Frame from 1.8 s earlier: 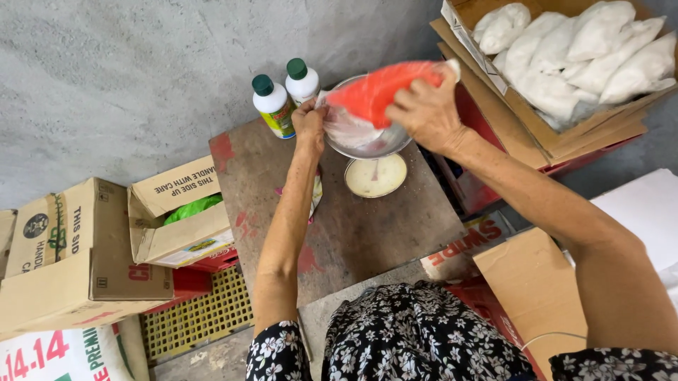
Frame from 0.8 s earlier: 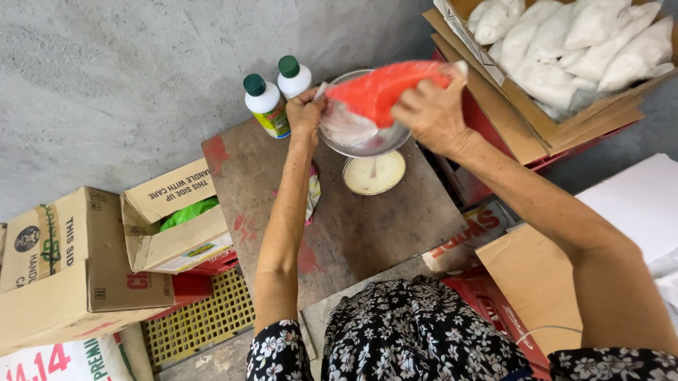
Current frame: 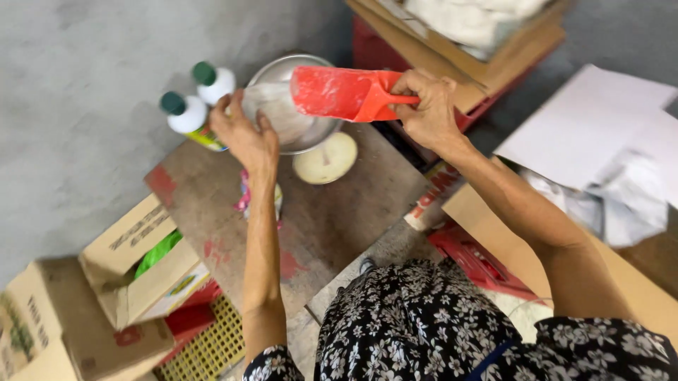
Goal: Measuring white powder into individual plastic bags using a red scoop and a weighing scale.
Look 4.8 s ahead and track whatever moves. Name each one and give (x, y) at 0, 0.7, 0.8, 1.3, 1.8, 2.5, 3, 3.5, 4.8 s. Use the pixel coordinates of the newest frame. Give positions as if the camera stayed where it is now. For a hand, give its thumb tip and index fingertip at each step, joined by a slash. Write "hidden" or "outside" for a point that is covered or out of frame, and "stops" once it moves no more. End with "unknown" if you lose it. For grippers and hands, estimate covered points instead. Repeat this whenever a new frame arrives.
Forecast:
red plastic scoop: (347, 94) outside outside (582, 214) (583, 237) stops
small clear plastic bag of white powder: (278, 112) (288, 131) (288, 131) (288, 131) (288, 131) (288, 131) (285, 122) (267, 106) (286, 124)
large cardboard box with white flaps: (599, 206) outside outside outside outside (553, 232) stops
left hand: (263, 116)/(244, 93) (553, 245)/(569, 232) (556, 238)/(570, 221) (562, 225)/(567, 201) (464, 214)/(456, 211) (257, 164)/(250, 157) (259, 135)/(244, 132) (224, 87)/(215, 82) (303, 112)/(294, 105)
right hand: (401, 105)/(399, 97) outside outside (593, 218)/(602, 211) (544, 221)/(558, 217) (317, 107)/(319, 82) (302, 98)/(305, 91) (282, 39)/(283, 34) (268, 65)/(262, 55)

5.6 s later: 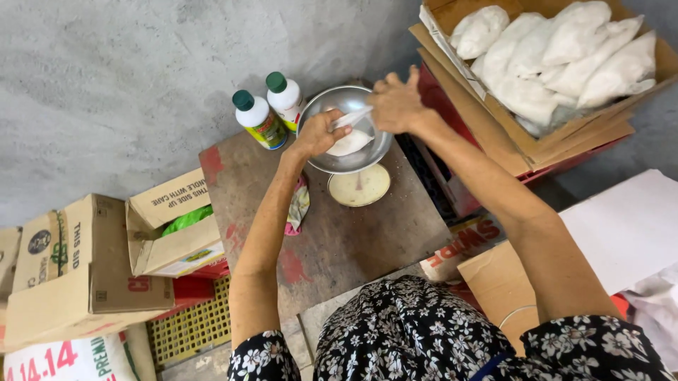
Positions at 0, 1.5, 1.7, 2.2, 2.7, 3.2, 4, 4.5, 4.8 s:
small clear plastic bag of white powder: (349, 134) (348, 128) (344, 127) (350, 140) (351, 139) (416, 134) outside outside outside
crumpled white sack: (650, 315) (650, 315) (650, 315) (650, 315) (650, 315) (650, 315) (650, 315) outside outside
left hand: (349, 128)/(347, 121) (339, 115)/(340, 108) (340, 122)/(337, 111) (344, 127)/(346, 130) (344, 122)/(341, 121) (432, 150)/(427, 129) (666, 374)/outside (618, 309)/(655, 310) (608, 317)/(624, 302)
right hand: (378, 113)/(376, 107) (347, 128)/(347, 97) (346, 132)/(343, 107) (354, 120)/(358, 103) (352, 135)/(355, 123) (453, 130)/(468, 128) outside outside (655, 351)/(656, 315)

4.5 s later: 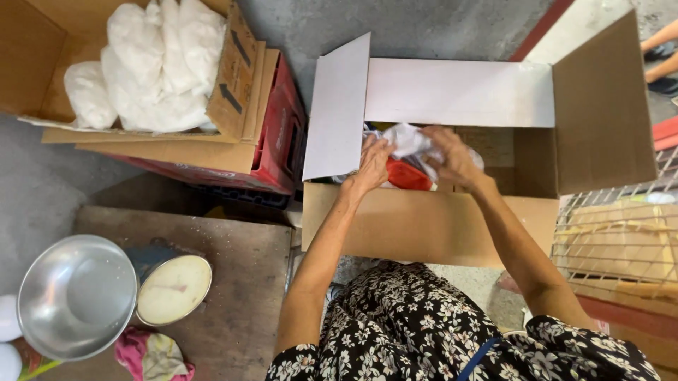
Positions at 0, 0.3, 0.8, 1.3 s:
large cardboard box with white flaps: (450, 159) (450, 159) (450, 159) (423, 178)
crumpled white sack: (408, 148) (403, 140) (416, 147) (402, 197)
left hand: (379, 163)/(390, 143) (386, 170)/(384, 151) (396, 181)/(395, 165) (335, 238)/(318, 209)
right hand: (425, 161)/(422, 135) (411, 167)/(392, 146) (407, 171)/(397, 155) (365, 173)/(359, 150)

